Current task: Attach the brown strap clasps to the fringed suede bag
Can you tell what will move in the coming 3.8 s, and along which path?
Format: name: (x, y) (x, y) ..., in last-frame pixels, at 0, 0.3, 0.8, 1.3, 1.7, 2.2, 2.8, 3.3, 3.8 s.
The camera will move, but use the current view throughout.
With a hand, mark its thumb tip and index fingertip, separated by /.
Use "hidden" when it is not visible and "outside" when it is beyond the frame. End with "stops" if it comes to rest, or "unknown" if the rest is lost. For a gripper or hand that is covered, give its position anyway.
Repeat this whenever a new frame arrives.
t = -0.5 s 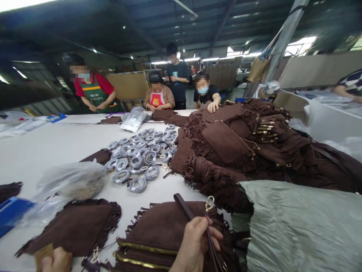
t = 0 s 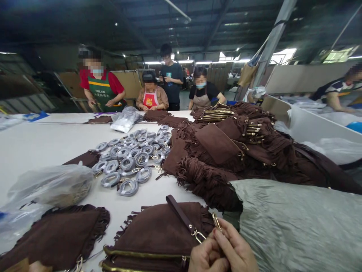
brown wrist strap with gold clasp: (219, 233) (208, 247) (212, 254) (230, 258) (220, 261) (217, 258) (233, 271) (187, 213) (182, 211)
left hand: (229, 260)/(226, 258) (206, 226)/(204, 244) (209, 227)/(205, 249) outside/(216, 258) (212, 258)/(213, 262) (210, 255)/(211, 259) (196, 237)/(199, 236) outside/(218, 264) (200, 243)/(202, 239)

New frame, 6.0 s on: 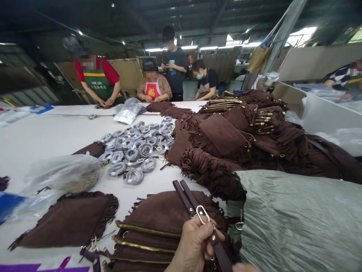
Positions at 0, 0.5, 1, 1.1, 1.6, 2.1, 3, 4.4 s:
brown wrist strap with gold clasp: (219, 251) (219, 244) (220, 254) (221, 256) (235, 250) (219, 255) (217, 254) (231, 224)
left hand: (214, 221)/(212, 224) (218, 231)/(225, 254) (217, 240)/(218, 262) (219, 242)/(220, 266) (214, 244)/(213, 245) (199, 245)/(206, 243) (203, 254)/(209, 250) (221, 271)/(219, 253)

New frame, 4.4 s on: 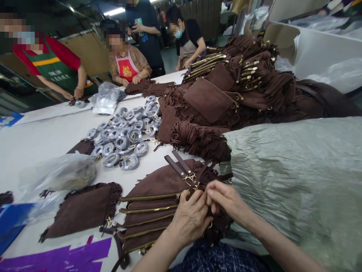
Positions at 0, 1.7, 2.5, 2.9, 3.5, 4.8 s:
brown wrist strap with gold clasp: (218, 180) hidden hidden hidden (218, 166) (183, 156)
left hand: (213, 217)/(211, 204) (211, 215)/(210, 208) (212, 220)/(209, 209) (209, 221)/(214, 203) (199, 196)/(208, 183) (194, 194)/(200, 198)

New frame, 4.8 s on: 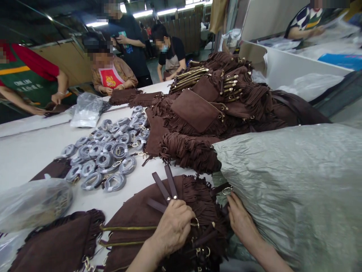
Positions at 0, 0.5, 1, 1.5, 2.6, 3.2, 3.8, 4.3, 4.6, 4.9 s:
brown wrist strap with gold clasp: (171, 181) (168, 181) (163, 190) stops
brown wrist strap with gold clasp: (221, 189) (223, 193) (191, 232) (187, 205) (195, 209) (237, 228) (240, 227) (244, 227) stops
left hand: (187, 218)/(195, 222) (190, 213)/(197, 216) (188, 198)/(190, 203) (183, 197)/(191, 201) (190, 198)/(188, 212) (200, 227)/(194, 223) (195, 229)/(198, 229) (206, 239)/(196, 227) (207, 243)/(199, 232) (199, 226)/(196, 224)
right hand: (232, 206)/(225, 192) (225, 193)/(220, 186) (210, 251)/(198, 237) (187, 205)/(183, 199) (198, 210)/(192, 202) (216, 223)/(210, 212) (219, 232)/(212, 221) (224, 232)/(217, 220) stops

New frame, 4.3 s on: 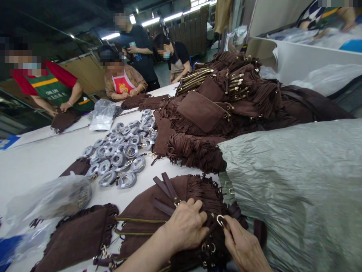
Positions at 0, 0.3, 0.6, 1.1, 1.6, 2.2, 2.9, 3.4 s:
brown wrist strap with gold clasp: (249, 225) (249, 226) (250, 226) (250, 227) (250, 227) (247, 228) (228, 220) (206, 216)
left hand: (210, 234)/(201, 223) (211, 238)/(204, 228) (203, 221)/(201, 220) (204, 228)/(202, 228) (210, 234)/(209, 228) (209, 230)/(206, 228) (210, 242)/(210, 212) (191, 237)/(187, 223)
right hand: (228, 229)/(222, 218) (227, 229)/(220, 218) (226, 229)/(220, 220) (226, 231)/(219, 221) (226, 231)/(219, 222) (218, 232)/(212, 219) (223, 233)/(218, 226) (182, 202)/(183, 213)

